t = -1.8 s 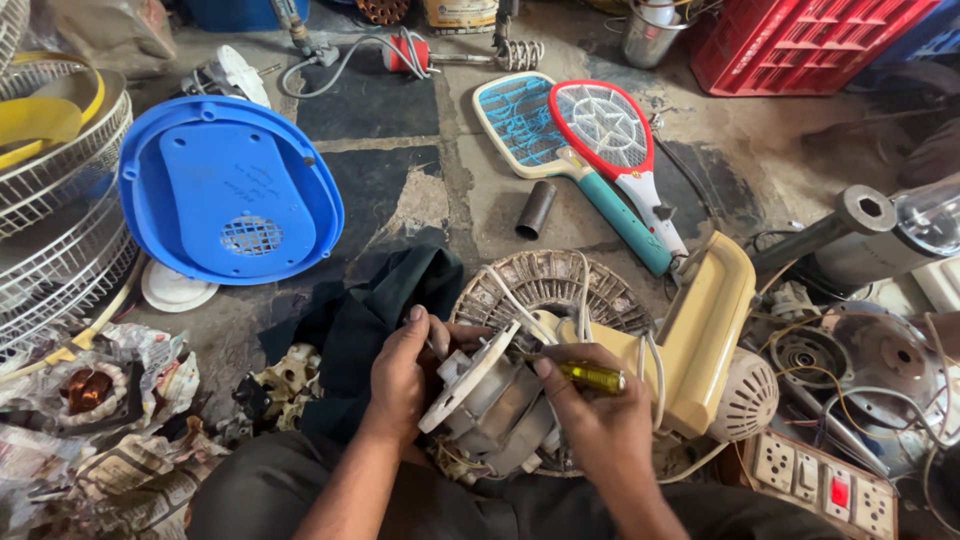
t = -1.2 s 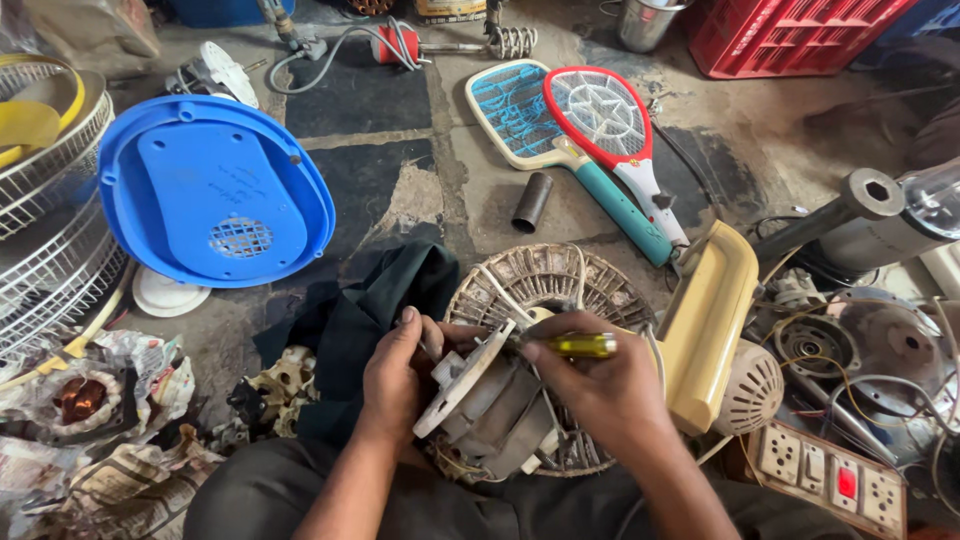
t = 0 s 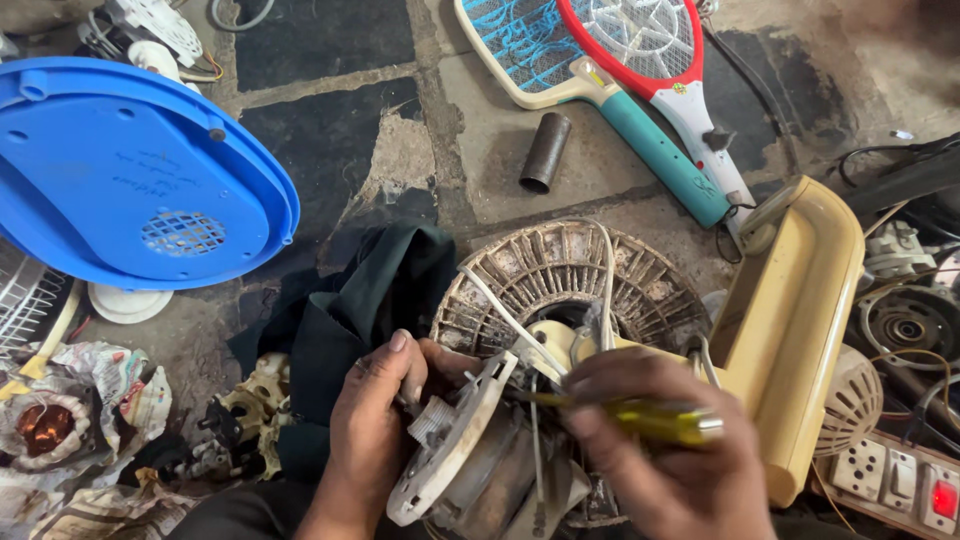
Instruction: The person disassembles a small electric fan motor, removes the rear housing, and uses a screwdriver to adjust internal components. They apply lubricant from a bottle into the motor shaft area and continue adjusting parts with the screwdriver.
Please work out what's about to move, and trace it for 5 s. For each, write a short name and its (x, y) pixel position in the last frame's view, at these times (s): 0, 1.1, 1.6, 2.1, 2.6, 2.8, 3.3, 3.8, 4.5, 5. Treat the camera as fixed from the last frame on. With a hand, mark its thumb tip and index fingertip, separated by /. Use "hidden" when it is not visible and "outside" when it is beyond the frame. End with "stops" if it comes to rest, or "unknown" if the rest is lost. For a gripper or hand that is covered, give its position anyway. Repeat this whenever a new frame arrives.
grey fan motor with white end plate: (480, 457) (498, 451) (502, 453) (501, 449) (502, 449) (505, 444) (514, 431) (512, 403) (468, 389) (373, 337)
yellow-handled screwdriver: (638, 415) (645, 419) (633, 435) (666, 445) (695, 417) (712, 432) (714, 388) (645, 366) (762, 401) (773, 403)
left hand: (396, 337)/(410, 393) (409, 326)/(424, 385) (414, 325)/(427, 386) (417, 322)/(429, 385) (420, 321)/(432, 384) (423, 321)/(434, 381) (433, 311)/(442, 368) (432, 288)/(444, 341) (360, 307)/(403, 323) (348, 299)/(392, 289)
right hand: (587, 416)/(588, 408) (596, 428)/(610, 410) (600, 445)/(593, 436) (620, 433)/(616, 425) (636, 405)/(639, 400) (633, 415)/(624, 411) (650, 368)/(651, 354) (608, 365)/(613, 340) (721, 378)/(749, 364) (770, 412)/(757, 371)

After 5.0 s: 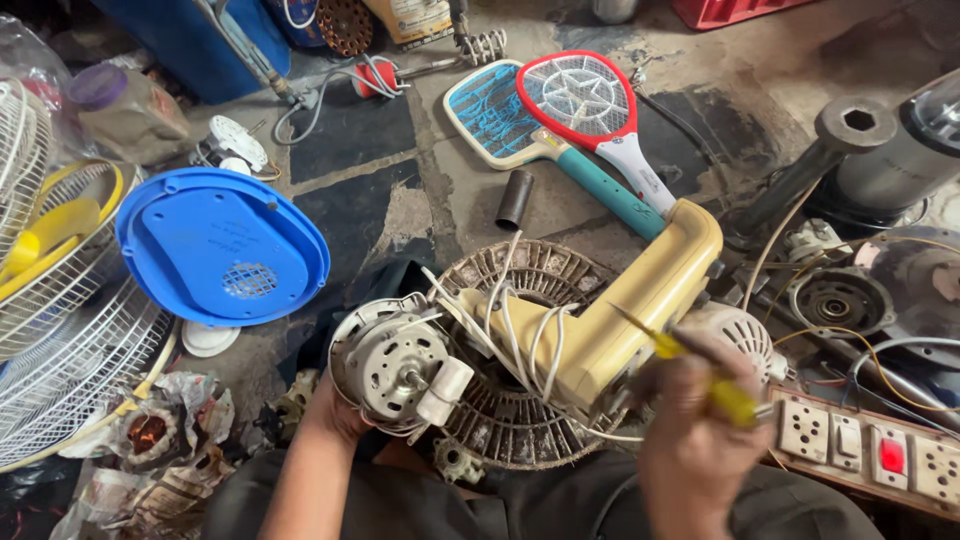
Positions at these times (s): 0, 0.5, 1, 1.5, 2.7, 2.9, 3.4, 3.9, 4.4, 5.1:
grey fan motor with white end plate: (393, 364) (388, 361) (397, 369) (369, 386) (422, 336) (433, 330) (423, 325) (429, 313) (437, 314) (436, 332)
yellow-handled screwdriver: (693, 364) (487, 397) (482, 392) (458, 399) (486, 391) (491, 390) (501, 461) (526, 433) (508, 399) outside
left hand: (372, 333)/(407, 324) (377, 331)/(405, 326) (383, 336)/(406, 329) (397, 290)/(420, 287) (399, 299)/(431, 297) (403, 301)/(436, 296) (398, 291)/(433, 286) (408, 288)/(436, 275) (408, 287)/(438, 275) (379, 293)/(421, 292)
right hand: (687, 370)/(681, 342) (480, 409)/(485, 384) (478, 403)/(489, 379) (451, 437)/(458, 391) (496, 385)/(502, 352) (507, 397)/(508, 372) (509, 469)/(505, 431) (542, 443)/(548, 395) (541, 410)/(528, 371) outside

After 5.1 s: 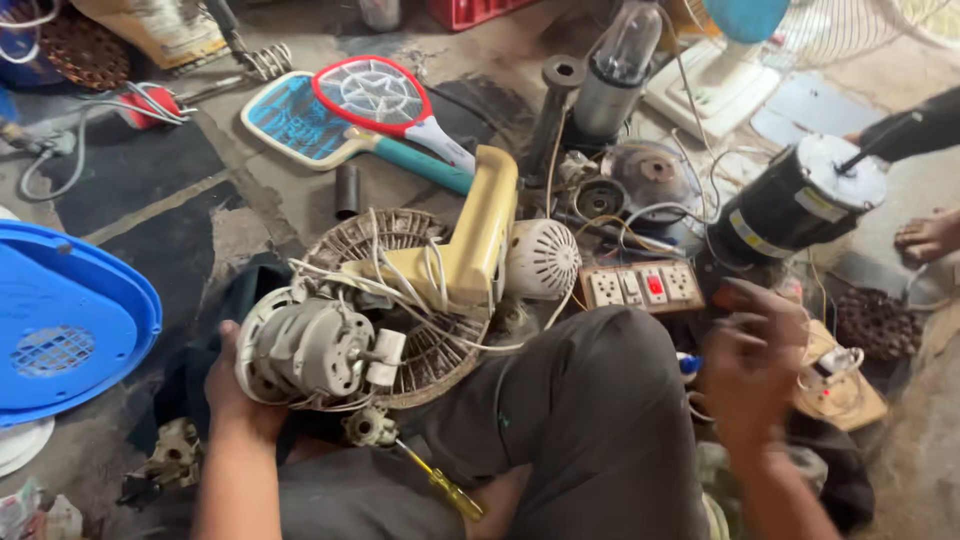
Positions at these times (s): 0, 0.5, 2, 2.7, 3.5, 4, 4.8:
grey fan motor with white end plate: (307, 349) (368, 326) (396, 276) stops
left hand: (229, 330)/(278, 317) (272, 298)/(282, 291) (320, 281)/(334, 271) stops
right hand: (722, 334)/(741, 310) (684, 329)/(701, 309) (452, 235)/(459, 176) (453, 233)/(459, 167) (450, 236)/(451, 171) (451, 232)/(453, 168) (439, 234)/(441, 168)

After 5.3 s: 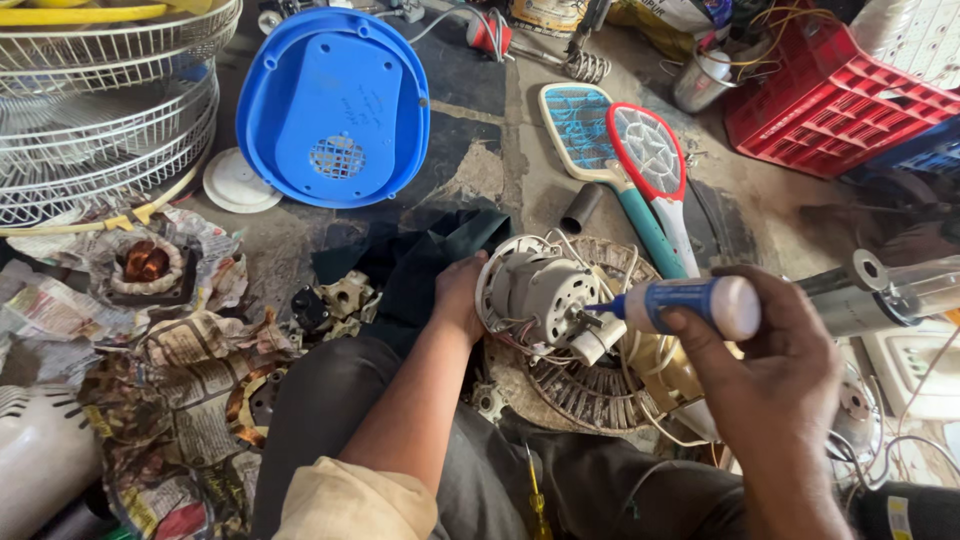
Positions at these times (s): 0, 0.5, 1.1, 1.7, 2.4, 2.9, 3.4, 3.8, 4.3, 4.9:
grey fan motor with white end plate: (538, 295) (538, 299) (532, 301) (541, 311) (539, 314) (541, 315) (538, 311) (546, 315) (576, 345) (628, 393)
lubricant bottle with blue nozzle: (684, 306) (726, 301) (673, 273) (644, 280) (641, 277) (641, 278) (637, 269) (638, 282) (662, 328) (830, 447)
left hand: (483, 248)/(499, 249) (482, 249)/(498, 252) (482, 255)/(488, 256) (475, 254)/(496, 251) (468, 240)/(484, 259) (474, 259)/(491, 256) (461, 255)/(468, 258) (487, 261)/(497, 256) (552, 277)/(555, 265) (645, 352)/(653, 345)
right hand: (677, 314)/(721, 272) (776, 308)/(766, 302) (692, 295)/(675, 276) (664, 298)/(644, 286) (662, 294)/(640, 283) (661, 295)/(640, 285) (655, 286)/(634, 275) (657, 299)/(641, 284) (680, 347)/(669, 333) (835, 463)/(840, 439)

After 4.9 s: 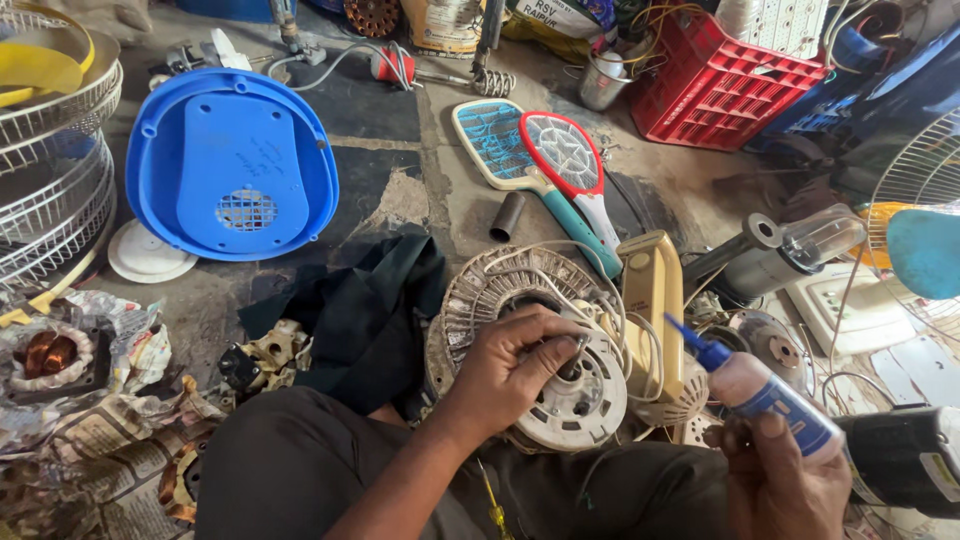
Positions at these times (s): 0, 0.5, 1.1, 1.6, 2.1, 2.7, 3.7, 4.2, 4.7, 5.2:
grey fan motor with white end plate: (570, 388) (580, 412) (555, 391) (559, 395) (549, 381) (537, 362) (561, 377) (555, 382) (564, 391) (550, 367)
yellow-handled screwdriver: (495, 509) (495, 509) (495, 509) (495, 509) (495, 509) (495, 509) (495, 509) (458, 509) (434, 509) (736, 448)
lubricant bottle with blue nozzle: (765, 399) (768, 401) (703, 382) (717, 358) (804, 409) outside hidden hidden hidden hidden
left hand: (579, 346)/(586, 337) (617, 384)/(610, 375) (569, 342)/(556, 340) (575, 344)/(562, 341) (548, 353)/(532, 336) (538, 331)/(533, 319) (554, 399)/(557, 371) (563, 419)/(564, 416) (542, 355)/(513, 301) (519, 321)/(541, 333)
right hand: (771, 414)/(774, 390) (816, 408)/(783, 393) (737, 379)/(716, 380) (747, 354)/(746, 329) (885, 423)/(837, 406) outside (738, 488)/(762, 477) (450, 530)/(456, 501) (447, 519)/(448, 513) (754, 438)/(735, 415)

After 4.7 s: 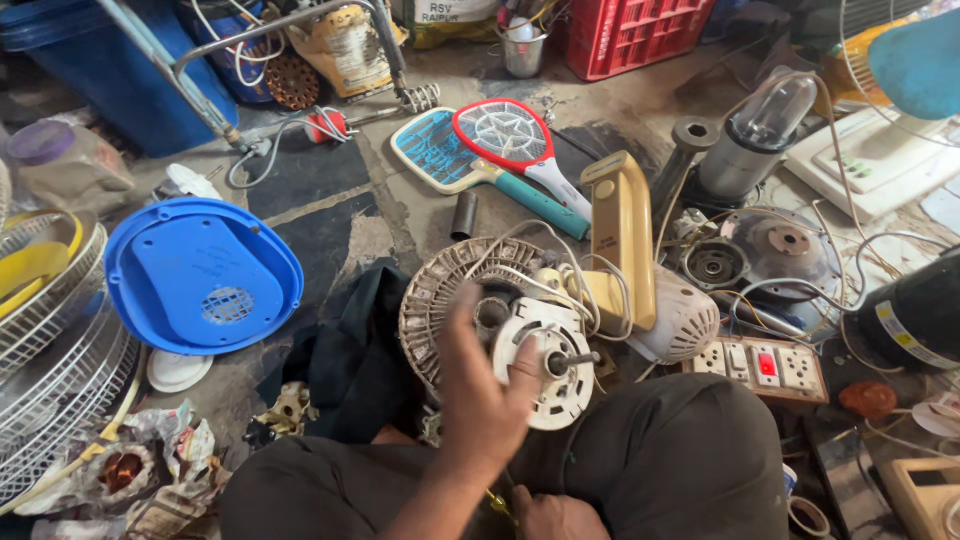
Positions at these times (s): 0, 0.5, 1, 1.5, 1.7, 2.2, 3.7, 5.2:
grey fan motor with white end plate: (540, 363) (537, 343) (552, 352) (554, 355) (557, 354) (559, 350) (561, 342) (547, 343)
yellow-handled screwdriver: (498, 504) (686, 367) (551, 276) (535, 290) (536, 292) (505, 310) (511, 289) (634, 315)
left hand: (506, 338)/(466, 298) (490, 312)/(522, 314) (504, 316)/(524, 334) (507, 316)/(529, 327) (507, 316)/(529, 324) (510, 314)/(526, 332) (549, 335)/(521, 320) (545, 338)/(519, 332)
right hand: (527, 509)/(528, 504) (757, 343)/(737, 326) (578, 286)/(601, 222) (565, 301)/(582, 240) (567, 306)/(581, 255) (575, 320)/(576, 302) (547, 302)/(538, 252) (658, 309)/(669, 289)

